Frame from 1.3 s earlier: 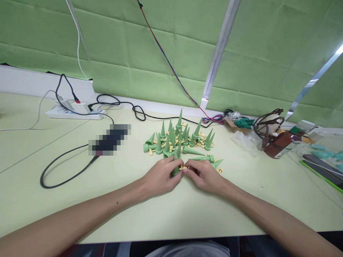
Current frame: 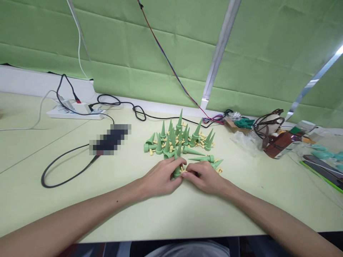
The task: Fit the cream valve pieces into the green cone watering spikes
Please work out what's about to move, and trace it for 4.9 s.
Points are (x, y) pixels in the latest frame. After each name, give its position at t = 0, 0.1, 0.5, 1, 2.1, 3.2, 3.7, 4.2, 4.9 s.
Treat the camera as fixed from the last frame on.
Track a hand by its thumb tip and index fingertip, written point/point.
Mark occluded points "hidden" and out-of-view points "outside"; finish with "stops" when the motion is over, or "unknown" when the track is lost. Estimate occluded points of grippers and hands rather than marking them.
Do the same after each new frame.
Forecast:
green cone watering spike: (177, 171) (177, 171) (177, 170) (179, 169) (180, 177) (197, 149) (191, 152) (188, 153) (188, 153)
left hand: (180, 176)/(187, 168) (180, 175)/(187, 168) (181, 175)/(187, 168) (180, 176)/(192, 159) (182, 181)/(197, 161) (179, 181)/(182, 188) stops
right hand: (183, 174)/(189, 181) (183, 174)/(189, 181) (183, 174)/(189, 180) (184, 169)/(187, 176) (184, 173)/(186, 181) (199, 151)/(205, 163) (193, 153)/(196, 161) (193, 155)/(191, 160) (199, 151)/(196, 153)

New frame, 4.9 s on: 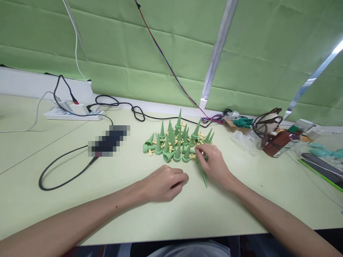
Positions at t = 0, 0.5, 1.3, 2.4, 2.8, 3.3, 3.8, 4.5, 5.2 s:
green cone watering spike: (187, 153) (189, 155) (194, 162) (192, 179) (185, 171) (181, 163) hidden hidden hidden
green cone watering spike: (203, 174) (203, 174) (203, 174) (203, 174) (203, 174) (200, 178) (195, 182) (193, 181) (189, 170)
left hand: (180, 182)/(183, 188) (180, 182)/(183, 187) (181, 175)/(187, 175) (184, 179)/(184, 179) (180, 172)/(176, 176) (178, 164)/(174, 167) (187, 176)/(188, 161) (187, 177)/(190, 158) (187, 172)/(190, 163)
right hand: (199, 151)/(195, 153) (197, 157)/(194, 159) (197, 156)/(192, 157) (195, 158)/(193, 157) (196, 157)/(193, 156) (195, 156)/(191, 154) (192, 162)/(187, 161) (190, 169)/(184, 166) (203, 158)/(195, 159)

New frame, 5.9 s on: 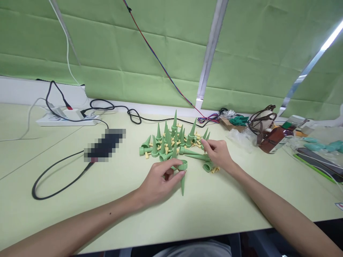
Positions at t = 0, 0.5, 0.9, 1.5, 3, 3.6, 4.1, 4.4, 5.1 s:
green cone watering spike: (183, 175) (183, 176) (182, 176) (183, 176) (184, 165) (178, 167) (178, 169) (179, 165) (179, 176)
green cone watering spike: (208, 166) (208, 166) (206, 166) (208, 159) stops
cream valve piece: (215, 170) (215, 170) (215, 170) (214, 172) hidden (184, 163) (187, 161) (187, 161) (184, 165)
left hand: (183, 172)/(182, 168) (182, 173)/(182, 168) (182, 173)/(182, 169) (182, 173)/(182, 168) (180, 160)/(175, 162) (176, 153)/(174, 161) (177, 155)/(176, 163) (175, 153)/(175, 162) (181, 157)/(178, 169)
right hand: (202, 140)/(209, 154) (205, 157)/(205, 152) (204, 169)/(203, 158) (218, 172)/(211, 164) (188, 163)/(185, 169) (185, 166)/(180, 165) (187, 165)/(181, 158) (187, 163)/(184, 157) (186, 166)/(181, 167)

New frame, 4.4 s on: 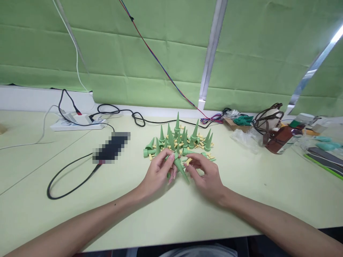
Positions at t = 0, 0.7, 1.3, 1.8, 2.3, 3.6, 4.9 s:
green cone watering spike: (180, 166) (180, 177) (181, 176) (183, 170) (180, 168) (181, 172) (182, 164)
cream valve piece: (188, 162) (184, 167) (183, 167) (185, 165) (186, 169) (188, 167) (188, 167)
left hand: (176, 155)/(176, 163) (181, 159)/(179, 170) (183, 160)/(182, 171) (180, 163)/(180, 176) (179, 169)/(181, 176) (175, 162)/(176, 183) (184, 173)/(181, 172)
right hand: (188, 164)/(185, 159) (187, 167)/(182, 169) (188, 165)/(184, 170) (189, 164)/(186, 167) (188, 165)/(187, 171) stops

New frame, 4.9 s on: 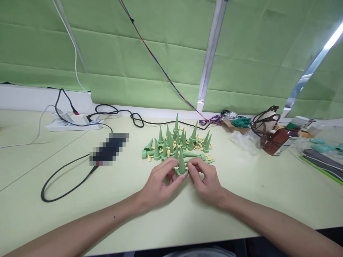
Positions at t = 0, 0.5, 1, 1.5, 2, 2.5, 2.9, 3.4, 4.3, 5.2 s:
green cone watering spike: (182, 166) (181, 172) (182, 172) (185, 169) (186, 176) (185, 178) (186, 176) (184, 172) stops
left hand: (183, 175)/(181, 174) (178, 175)/(187, 169) (177, 172)/(186, 168) (179, 171)/(178, 168) (176, 169)/(174, 186) (181, 173)/(177, 184) (183, 176)/(180, 180) (181, 178)/(184, 175) (179, 174)/(177, 178) (180, 174)/(179, 186)
right hand: (190, 166)/(188, 172) (189, 166)/(188, 172) (188, 165)/(196, 177) (194, 164)/(197, 177) (192, 166)/(195, 179) (191, 166)/(194, 179) (191, 166)/(195, 178) (191, 166)/(194, 179) (192, 168)/(196, 180) (192, 167)/(193, 180)

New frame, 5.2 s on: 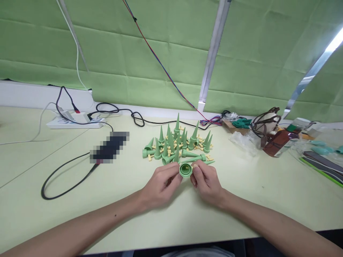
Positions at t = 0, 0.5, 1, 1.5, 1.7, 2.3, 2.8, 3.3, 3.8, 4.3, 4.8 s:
left hand: (181, 173)/(181, 185) (174, 165)/(174, 185) (176, 167)/(172, 187) (179, 170)/(176, 186) (180, 172)/(175, 186) stops
right hand: (194, 166)/(194, 180) (191, 170)/(193, 183) (190, 170)/(192, 182) (190, 170)/(192, 181) stops

